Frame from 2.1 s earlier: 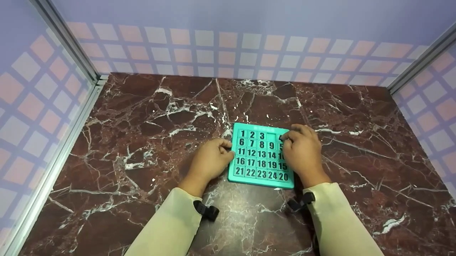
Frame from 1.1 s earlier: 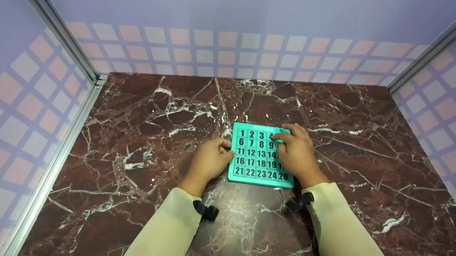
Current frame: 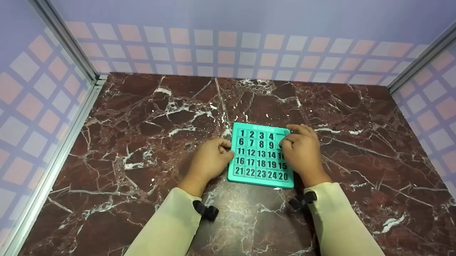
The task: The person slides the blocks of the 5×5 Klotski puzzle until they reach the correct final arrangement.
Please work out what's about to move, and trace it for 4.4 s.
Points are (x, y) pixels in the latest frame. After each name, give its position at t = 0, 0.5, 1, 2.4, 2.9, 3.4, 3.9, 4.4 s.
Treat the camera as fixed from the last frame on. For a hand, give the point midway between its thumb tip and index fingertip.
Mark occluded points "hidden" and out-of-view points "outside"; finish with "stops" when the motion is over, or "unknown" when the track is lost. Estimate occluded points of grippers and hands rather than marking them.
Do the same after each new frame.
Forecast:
right hand: (283, 138) (282, 136) (282, 136) (283, 146) (283, 144) (284, 143) (286, 150) (284, 160)

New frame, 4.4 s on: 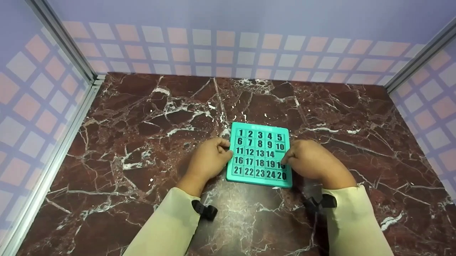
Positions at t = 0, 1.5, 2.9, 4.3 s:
teal number 15 tile: (281, 165) (280, 156) stops
teal number 20 tile: (281, 176) (281, 176) (282, 174) (281, 165)

